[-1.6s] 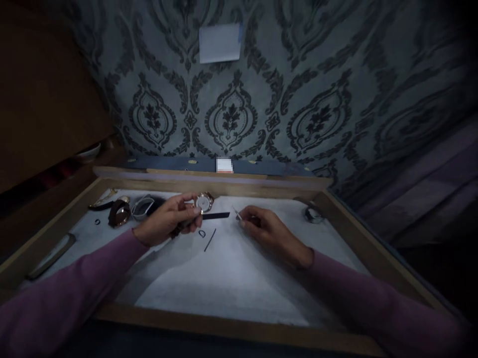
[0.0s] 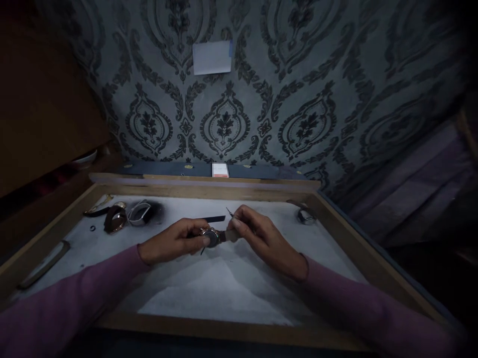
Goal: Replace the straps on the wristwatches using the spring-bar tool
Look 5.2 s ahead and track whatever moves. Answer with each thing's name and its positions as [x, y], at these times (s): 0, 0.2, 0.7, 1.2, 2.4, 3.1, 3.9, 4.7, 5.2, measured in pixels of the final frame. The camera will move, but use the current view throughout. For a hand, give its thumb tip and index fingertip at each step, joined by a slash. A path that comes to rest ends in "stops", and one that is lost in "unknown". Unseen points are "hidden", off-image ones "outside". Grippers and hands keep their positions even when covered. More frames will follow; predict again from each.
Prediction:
brown leather strap half with buckle: hidden hidden hidden [178, 252] hidden [172, 270] [173, 264] [173, 272] [174, 268]
thin metal spring-bar tool: [231, 214] [231, 213] [231, 213] [229, 218] [226, 218] [224, 223] [219, 232] [215, 237] [218, 233]
left hand: [218, 239]/[210, 246] [217, 241]/[212, 245] [208, 245]/[205, 238] [213, 222]/[209, 237] [208, 241]/[214, 239] [217, 242]/[206, 255] [215, 232]/[207, 246] [218, 243]/[211, 254] [217, 237]/[206, 249]
right hand: [231, 219]/[237, 231] [231, 219]/[237, 230] [230, 219]/[236, 228] [230, 226]/[235, 234] [229, 223]/[234, 232] [229, 227]/[229, 237] [219, 234]/[224, 244] [214, 240]/[213, 248] [222, 233]/[209, 230]

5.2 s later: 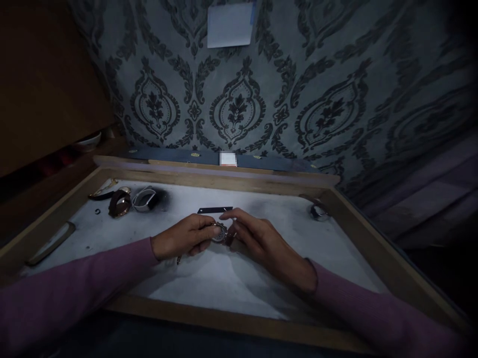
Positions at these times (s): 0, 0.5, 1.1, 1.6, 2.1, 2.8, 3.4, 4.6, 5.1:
rose-gold wristwatch: [219, 233] [219, 235] [221, 240] [222, 243] [230, 239] [222, 243] [214, 245] [234, 237] [233, 236]
brown leather strap half with buckle: [180, 258] [181, 259] [180, 262] [180, 262] [179, 263] [208, 242] hidden [204, 221] [207, 224]
thin metal spring-bar tool: [228, 224] [232, 220] [231, 216] [230, 216] [227, 218] [224, 222] [213, 229] [230, 210] [229, 213]
left hand: [226, 229]/[213, 240] [227, 230]/[216, 242] [226, 220]/[216, 248] [228, 223]/[217, 250] [236, 240]/[225, 250] [221, 264]/[222, 257] [217, 272]/[216, 265] [230, 235]/[220, 242] [232, 243]/[219, 245]
right hand: [232, 225]/[218, 221] [220, 237]/[218, 236] [225, 238]/[219, 240] [225, 241]/[220, 242] [227, 244]/[221, 247] [225, 248]/[220, 250] [215, 254]/[206, 258] [225, 229]/[226, 240] [223, 235]/[217, 236]

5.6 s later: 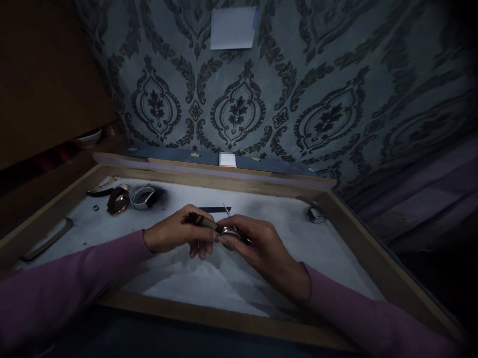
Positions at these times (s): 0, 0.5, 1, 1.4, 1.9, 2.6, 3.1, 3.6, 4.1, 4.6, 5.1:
rose-gold wristwatch: [230, 234] [229, 238] [227, 238] [227, 238] [227, 238] [231, 233] [231, 232] [229, 238] [224, 225] [228, 236] [231, 245]
brown leather strap half with buckle: [201, 222] [207, 226] [204, 223] [203, 224] [203, 226] [205, 223] [207, 226] [204, 224] [197, 221] [199, 240] [197, 251]
left hand: [226, 241]/[216, 243] [231, 244]/[221, 247] [229, 241]/[213, 248] [226, 243]/[211, 250] [229, 243]/[217, 248] [231, 232]/[220, 243] [234, 236]/[224, 246] [231, 232]/[222, 243] [223, 222]/[223, 228] [224, 236]/[229, 246] [221, 244]/[237, 244]
right hand: [219, 235]/[215, 234] [222, 228]/[215, 235] [220, 244]/[206, 234] [223, 242]/[217, 220] [222, 242]/[217, 226] [218, 234]/[215, 220] [218, 232]/[215, 224] [228, 218]/[222, 219] [230, 218]/[225, 220] [224, 222]/[216, 249] [222, 235]/[220, 248]

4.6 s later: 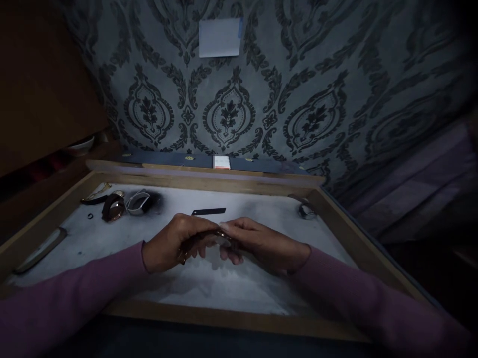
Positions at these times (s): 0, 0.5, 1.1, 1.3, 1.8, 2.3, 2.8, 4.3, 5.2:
rose-gold wristwatch: [222, 237] [225, 245] [227, 241] [227, 241] [231, 238] [231, 234] [232, 235] [223, 247] [224, 225]
brown leather strap half with buckle: [194, 243] [193, 253] [197, 258] [198, 261] [214, 257] [219, 254] [205, 238] [208, 252] [201, 259]
left hand: [219, 237]/[224, 247] [216, 245]/[232, 244] [213, 255]/[232, 226] [215, 251]/[228, 225] [219, 241]/[223, 227] [220, 246]/[222, 230] [215, 232]/[218, 231] [219, 242]/[220, 245] [192, 265]/[194, 253]
right hand: [217, 223]/[211, 251] [216, 236]/[215, 249] [219, 247]/[218, 245] [219, 248]/[219, 245] [219, 243]/[220, 243] [218, 235]/[222, 240] [225, 235]/[218, 235] [223, 250]/[225, 240] [228, 224]/[229, 229]

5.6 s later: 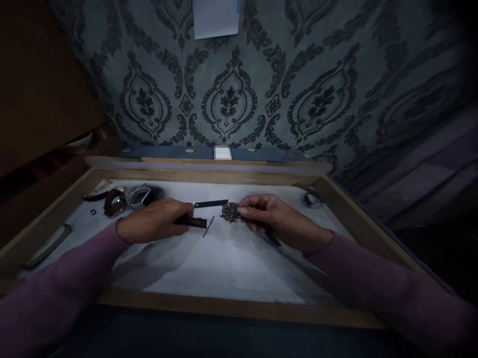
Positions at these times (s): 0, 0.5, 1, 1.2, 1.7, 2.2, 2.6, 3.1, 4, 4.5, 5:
rose-gold wristwatch: [231, 212] [229, 218] [225, 224] [220, 221] [218, 218] [217, 218] stops
thin metal spring-bar tool: hidden hidden [238, 204] [235, 209] [245, 202] [239, 206] [235, 209] [233, 211] [233, 216] stops
left hand: [188, 226]/[188, 226] [204, 218]/[199, 215] [239, 226]/[233, 229] [232, 221]/[226, 226] [228, 218]/[223, 224] [228, 218]/[222, 224] [226, 214]/[222, 222] stops
right hand: [234, 209]/[236, 215] [232, 216]/[235, 219] [237, 208]/[236, 222] [238, 209]/[233, 215] [238, 208]/[237, 194] [236, 207]/[236, 219] [235, 209]/[237, 227] [233, 211]/[237, 232] stops

